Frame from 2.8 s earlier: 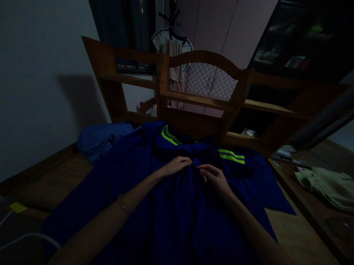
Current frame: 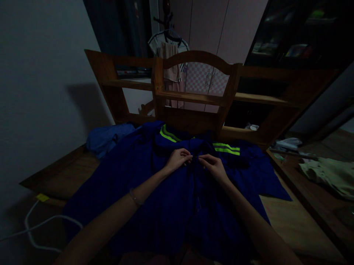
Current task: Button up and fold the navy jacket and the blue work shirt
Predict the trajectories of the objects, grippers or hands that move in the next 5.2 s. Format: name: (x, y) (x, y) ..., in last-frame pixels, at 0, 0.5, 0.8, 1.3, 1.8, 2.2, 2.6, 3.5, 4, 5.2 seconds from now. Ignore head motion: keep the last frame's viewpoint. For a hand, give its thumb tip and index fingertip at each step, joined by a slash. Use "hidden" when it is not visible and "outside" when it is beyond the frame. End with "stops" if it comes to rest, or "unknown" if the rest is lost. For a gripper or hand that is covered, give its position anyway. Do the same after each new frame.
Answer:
navy jacket with neon reflective stripes: (187, 188) (185, 180) (185, 182) stops
left hand: (193, 156)/(190, 156) (192, 159)/(193, 158) (193, 160)/(194, 159) (193, 159)/(193, 158) (193, 161)/(195, 159) (195, 160)/(194, 160) (193, 161)/(192, 158) (192, 160)/(192, 156) (193, 158)/(193, 157) (191, 164)/(190, 158)

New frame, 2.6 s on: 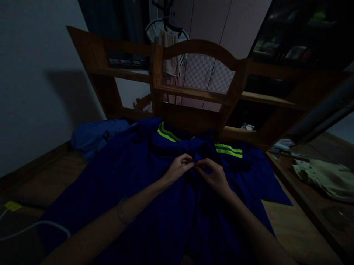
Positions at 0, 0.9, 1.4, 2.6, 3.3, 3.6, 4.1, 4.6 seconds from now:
left hand: (195, 164)/(194, 161) (194, 163)/(193, 158) (196, 161)/(195, 159) (193, 167)/(191, 161) (195, 166)/(194, 159) (195, 164)/(196, 160) (196, 168)/(200, 164) (196, 168)/(200, 154)

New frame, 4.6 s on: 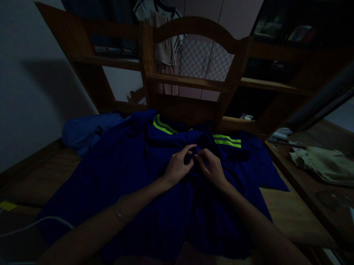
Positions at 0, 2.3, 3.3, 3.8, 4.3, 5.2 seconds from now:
navy jacket with neon reflective stripes: (184, 183) hidden (181, 194) (186, 169) (181, 176) (180, 179)

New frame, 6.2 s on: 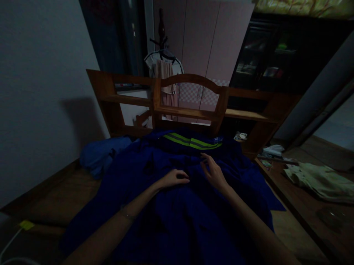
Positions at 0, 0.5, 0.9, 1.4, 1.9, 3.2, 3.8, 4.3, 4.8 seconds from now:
navy jacket with neon reflective stripes: (183, 195) (185, 187) (184, 188) (185, 190) (185, 190) (184, 192) (184, 192) (184, 191) (184, 189)
left hand: (189, 181)/(190, 179) (188, 174)/(188, 176) (189, 174)/(189, 175) (182, 180)/(185, 178) (184, 181)/(186, 182) (188, 171)/(189, 171) (189, 175)/(190, 171) (188, 173)/(191, 172) (189, 176)/(190, 173)
right hand: (204, 164)/(201, 156) (194, 181)/(190, 183) (192, 179)/(187, 180) (193, 181)/(188, 182) (193, 180)/(188, 172) (195, 173)/(191, 170) (194, 174)/(191, 173) stops

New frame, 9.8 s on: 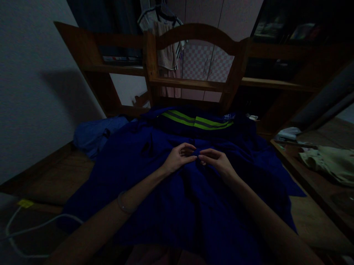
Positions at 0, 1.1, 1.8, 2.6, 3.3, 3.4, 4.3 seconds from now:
navy jacket with neon reflective stripes: (186, 175) (186, 175) (187, 181) (184, 191) (184, 187) (184, 184) (186, 182)
left hand: (198, 158)/(196, 150) (196, 157)/(195, 148) (182, 146)/(185, 144) (148, 205)/(163, 202) (179, 219)/(179, 200) (181, 215)/(179, 200) (189, 207)/(190, 199)
right hand: (201, 157)/(201, 154) (200, 158)/(197, 155) (199, 169)/(196, 155) (223, 215)/(220, 215) (194, 232)/(186, 223) (194, 232)/(186, 221) (217, 208)/(211, 198)

